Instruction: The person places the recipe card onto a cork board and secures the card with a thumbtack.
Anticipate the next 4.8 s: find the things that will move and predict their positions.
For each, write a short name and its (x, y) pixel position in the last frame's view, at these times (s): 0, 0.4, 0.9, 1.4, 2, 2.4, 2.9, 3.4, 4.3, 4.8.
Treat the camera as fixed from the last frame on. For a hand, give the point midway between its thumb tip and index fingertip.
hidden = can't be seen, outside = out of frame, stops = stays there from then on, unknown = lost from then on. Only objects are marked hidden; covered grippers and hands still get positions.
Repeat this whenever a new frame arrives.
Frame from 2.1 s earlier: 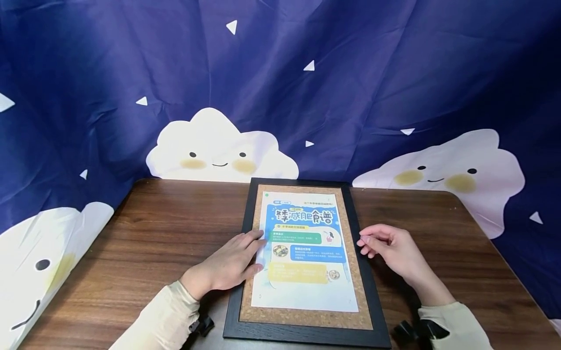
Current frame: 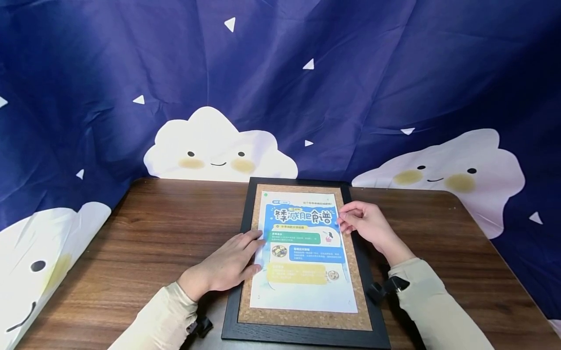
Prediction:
purple thumbtack: (339, 213) (338, 209) (335, 203) (332, 200) stops
right hand: (346, 214) (345, 210) (342, 204) (339, 200) (336, 198) (334, 197) (333, 197) (333, 199) (335, 199) (341, 203)

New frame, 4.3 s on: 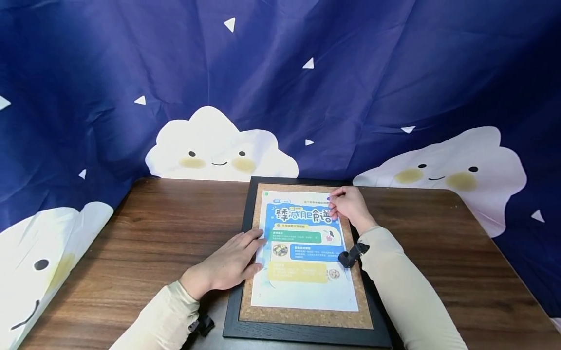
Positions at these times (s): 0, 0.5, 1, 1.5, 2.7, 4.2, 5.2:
right hand: (336, 198) (342, 202) (351, 209) (362, 213) (379, 230) (394, 263) (391, 258)

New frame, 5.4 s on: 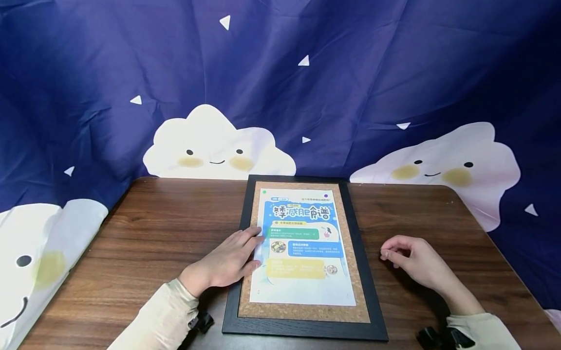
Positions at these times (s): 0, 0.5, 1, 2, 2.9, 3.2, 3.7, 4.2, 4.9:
red thumbtack: (381, 254) (378, 250) (365, 252) (343, 255) (326, 258) (318, 259) (307, 264) (292, 272) (273, 280)
right hand: (388, 253) (385, 251) (373, 251) (350, 256) (333, 260) (325, 262) (314, 266) (299, 275) (281, 283)

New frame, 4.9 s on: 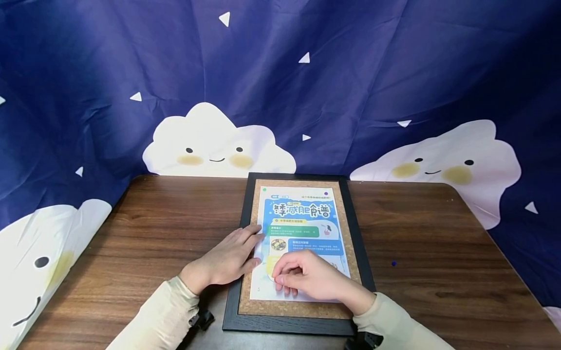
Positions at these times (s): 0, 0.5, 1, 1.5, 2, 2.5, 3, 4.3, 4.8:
red thumbtack: (273, 278) (261, 288) stops
right hand: (281, 281) (268, 289) (265, 290) (263, 290) (263, 288) (263, 286) (266, 288) (299, 283) (310, 281)

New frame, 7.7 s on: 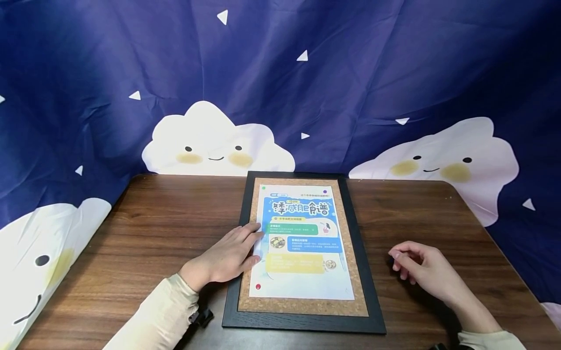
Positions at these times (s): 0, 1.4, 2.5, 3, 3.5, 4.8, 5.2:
blue thumbtack: (392, 260) (391, 260) (377, 266) (370, 271) (361, 278) (346, 289) (345, 290)
right hand: (396, 255) (396, 264) (383, 266) (377, 272) (368, 278) (352, 291) (350, 291)

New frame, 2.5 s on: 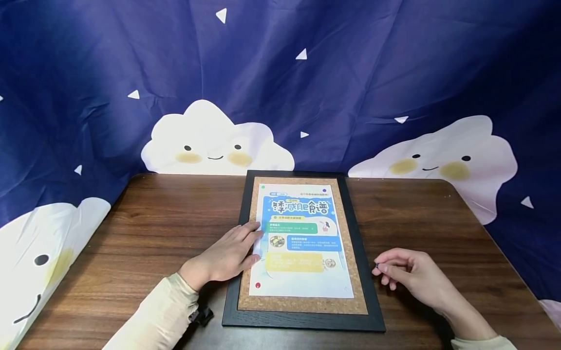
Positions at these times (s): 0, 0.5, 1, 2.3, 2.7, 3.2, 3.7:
blue thumbtack: (376, 264) (370, 270) (360, 276) (346, 288) stops
right hand: (382, 265) (376, 271) (368, 276) (352, 289) stops

